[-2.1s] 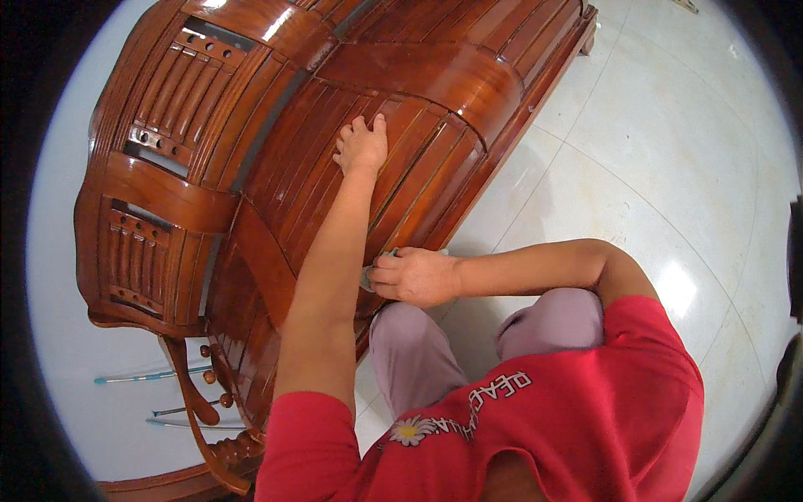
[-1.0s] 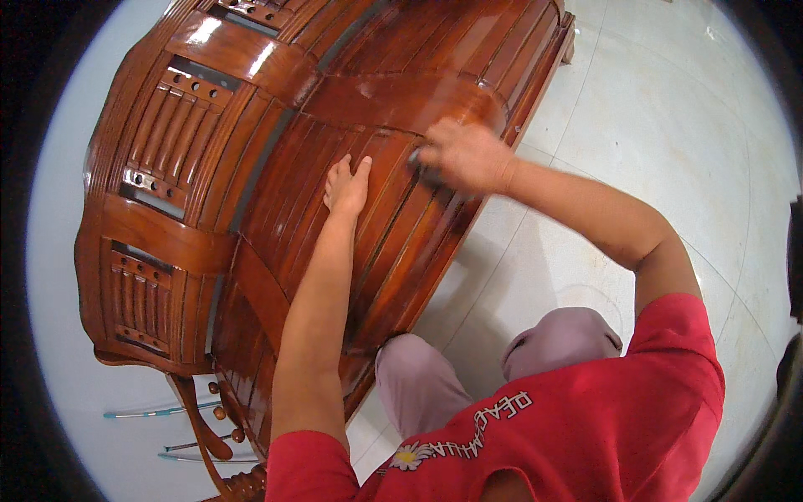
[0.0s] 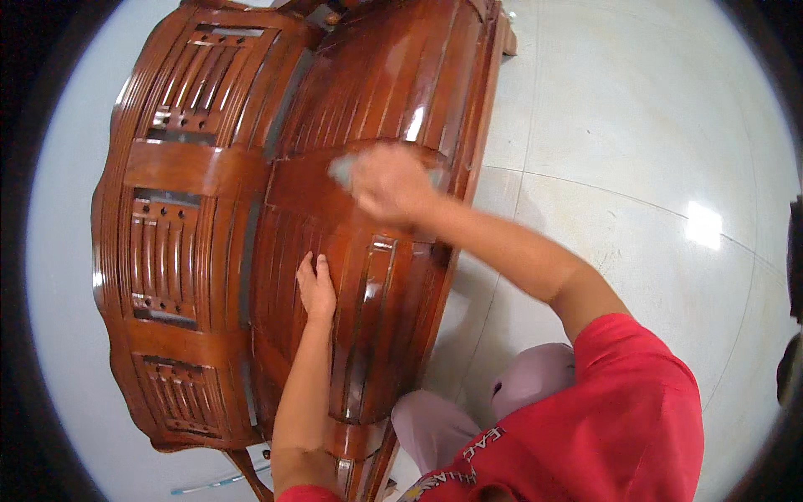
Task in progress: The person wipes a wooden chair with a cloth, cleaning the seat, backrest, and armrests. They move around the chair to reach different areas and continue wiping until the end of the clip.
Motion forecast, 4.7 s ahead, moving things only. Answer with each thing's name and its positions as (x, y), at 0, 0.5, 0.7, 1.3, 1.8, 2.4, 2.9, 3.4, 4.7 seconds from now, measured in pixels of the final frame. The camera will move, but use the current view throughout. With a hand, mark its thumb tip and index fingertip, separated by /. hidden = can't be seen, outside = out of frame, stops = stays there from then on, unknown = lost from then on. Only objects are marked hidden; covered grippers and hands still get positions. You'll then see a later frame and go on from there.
grey-green cleaning cloth: (344, 172) (484, 68) (472, 131) (459, 208) (458, 215) (472, 183) (483, 158) (494, 101) (506, 17)
left hand: (320, 255)/(308, 252) (375, 146)/(351, 134) (374, 154)/(348, 143) (376, 163)/(350, 149) (384, 159)/(355, 146) (389, 160)/(358, 147) (391, 170)/(361, 151) (395, 182)/(369, 154) (368, 171)/(347, 164)
right hand: (368, 186)/(372, 186) (480, 85)/(486, 63) (479, 156)/(472, 131) (478, 214)/(470, 211) (478, 226)/(474, 223) (472, 339)/(464, 329) (481, 166)/(485, 152) (495, 104)/(498, 95) (511, 11)/(509, 0)

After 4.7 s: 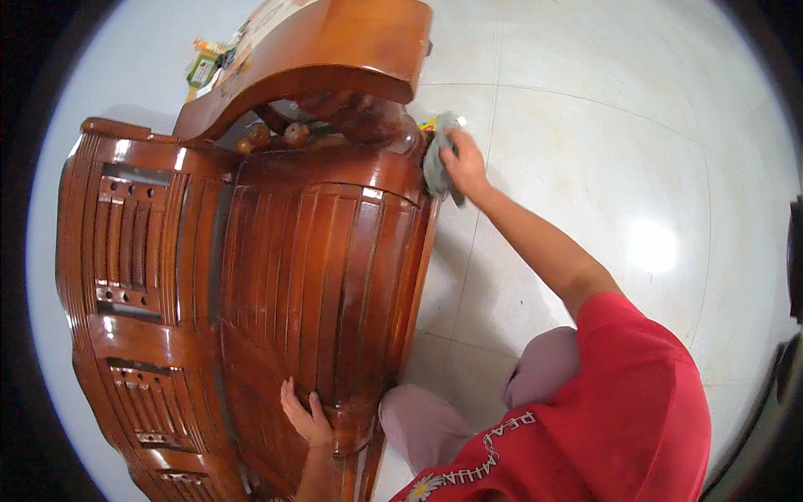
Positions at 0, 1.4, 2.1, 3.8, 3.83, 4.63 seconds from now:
grey-green cleaning cloth: (439, 159) (344, 188) (313, 191) (232, 273) (233, 276) (249, 193)
left hand: (312, 392)/(292, 379) (321, 387)/(297, 378) (311, 394)/(316, 394) (432, 326)/(431, 293) (428, 327)/(427, 295) (417, 354)/(425, 318)
right hand: (446, 152)/(447, 130) (354, 190)/(342, 165) (312, 193)/(312, 181) (226, 269)/(222, 265) (228, 282)/(223, 278) (247, 188)/(244, 183)

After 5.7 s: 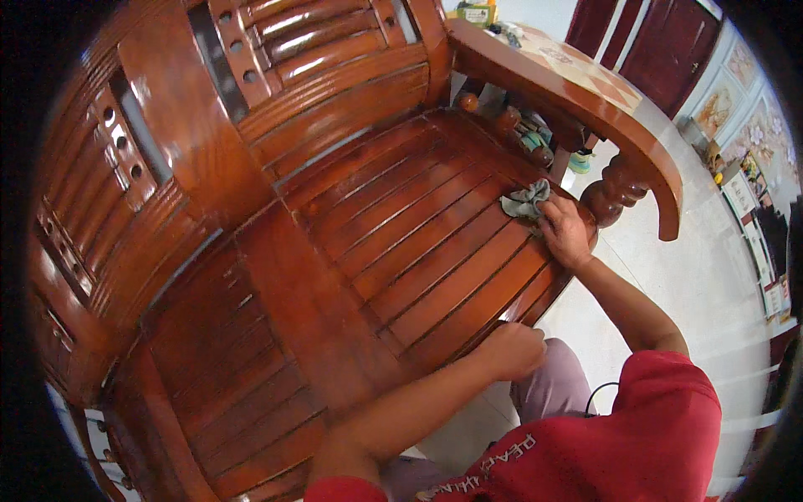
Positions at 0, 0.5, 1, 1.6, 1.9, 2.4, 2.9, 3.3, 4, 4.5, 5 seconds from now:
grey-green cleaning cloth: (527, 202) (401, 142) (433, 149) (376, 226) (405, 250) (373, 280) (642, 197) (610, 132) (591, 122) (630, 157) (438, 178)
left hand: (540, 358)/(526, 354) (540, 360)/(532, 356) (545, 358)/(530, 354) (539, 354)/(523, 347) (535, 357)/(526, 349) (343, 296)/(340, 317) (331, 298)/(329, 325) (336, 303)/(330, 322) (407, 258)/(388, 236) (411, 270)/(390, 245) (414, 205)/(430, 219)
right hand: (535, 219)/(532, 205) (414, 150)/(413, 142) (452, 160)/(455, 154) (400, 234)/(390, 222) (441, 267)/(422, 258) (384, 306)/(388, 269) (629, 208)/(641, 185) (611, 114)/(614, 118) (594, 110)/(601, 114) (638, 152)/(644, 148) (453, 158)/(465, 156)

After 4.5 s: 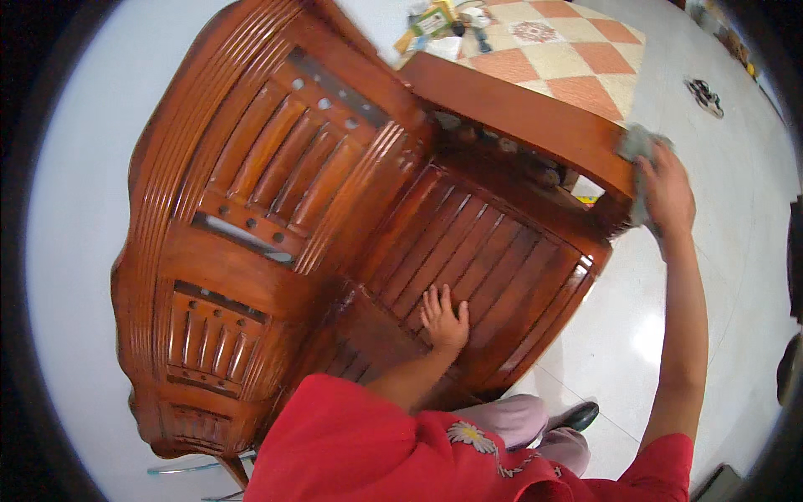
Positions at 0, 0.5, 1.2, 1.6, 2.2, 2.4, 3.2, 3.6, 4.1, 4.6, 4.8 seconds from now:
grey-green cleaning cloth: (639, 163) (455, 260) (304, 217) (147, 165) (257, 11) outside outside (424, 152) (382, 108) (395, 157) (430, 115)
left hand: (464, 303)/(444, 285) (445, 279)/(464, 271) (279, 219)/(284, 194) (138, 195)/(128, 169) (244, 17)/outside outside (304, 5)/outside (405, 173)/(409, 169) (412, 126)/(393, 120) (384, 171)/(402, 155) (408, 155)/(421, 132)
right hand: (645, 159)/(654, 146) (459, 250)/(472, 232) (467, 315)/(485, 292) (465, 311)/(483, 289) stops

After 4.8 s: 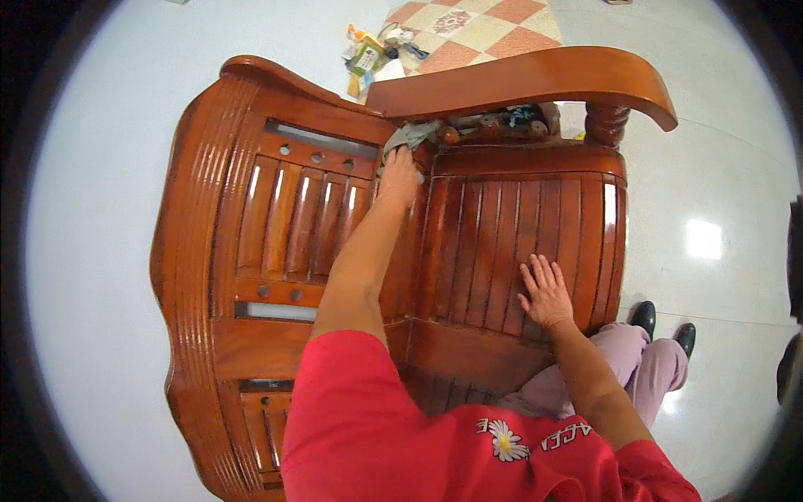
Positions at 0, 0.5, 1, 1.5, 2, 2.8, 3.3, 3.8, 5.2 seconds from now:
grey-green cleaning cloth: (406, 139) (410, 195) (414, 147) (407, 160) (406, 204) (217, 277) (211, 195) (229, 124) (339, 346)
left hand: (407, 184)/(407, 158) (406, 230)/(414, 205) (431, 184)/(421, 152) (423, 180)/(411, 156) (415, 240)/(395, 207) (188, 313)/(157, 288) (192, 315)/(157, 285) (201, 331)/(152, 302) (187, 296)/(162, 273)

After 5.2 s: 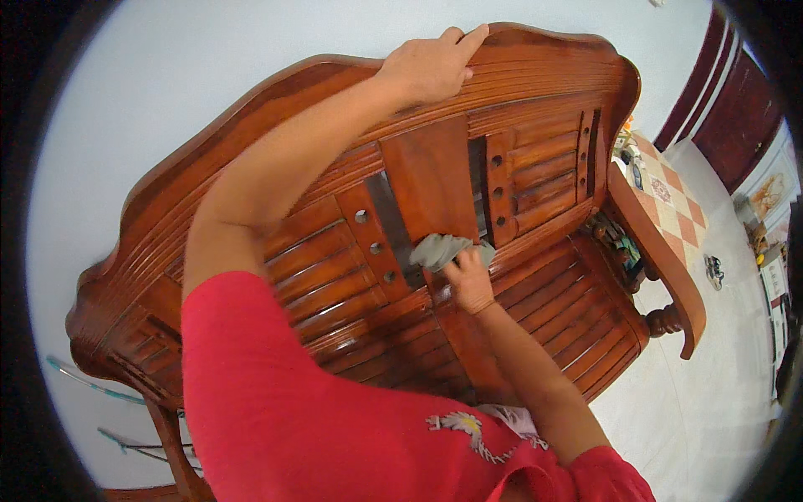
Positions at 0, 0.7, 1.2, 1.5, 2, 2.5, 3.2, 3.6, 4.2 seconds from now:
grey-green cleaning cloth: (444, 251) (380, 188) (377, 168) (399, 241) (501, 156) (479, 213) (478, 228) (495, 216) (489, 211)
left hand: (468, 69)/(482, 31) (389, 84)/(407, 61) (384, 92)/(407, 56) (375, 90)/(414, 52) (373, 92)/(417, 51) (376, 97)/(410, 49) (364, 98)/(406, 48) stops
right hand: (448, 269)/(442, 258) (358, 225)/(374, 219) (377, 216)/(381, 207) (406, 270)/(402, 261) (479, 153)/(496, 139) (469, 222)/(476, 213) (482, 246)/(485, 241) (483, 220)/(494, 195) (487, 221)/(514, 188)

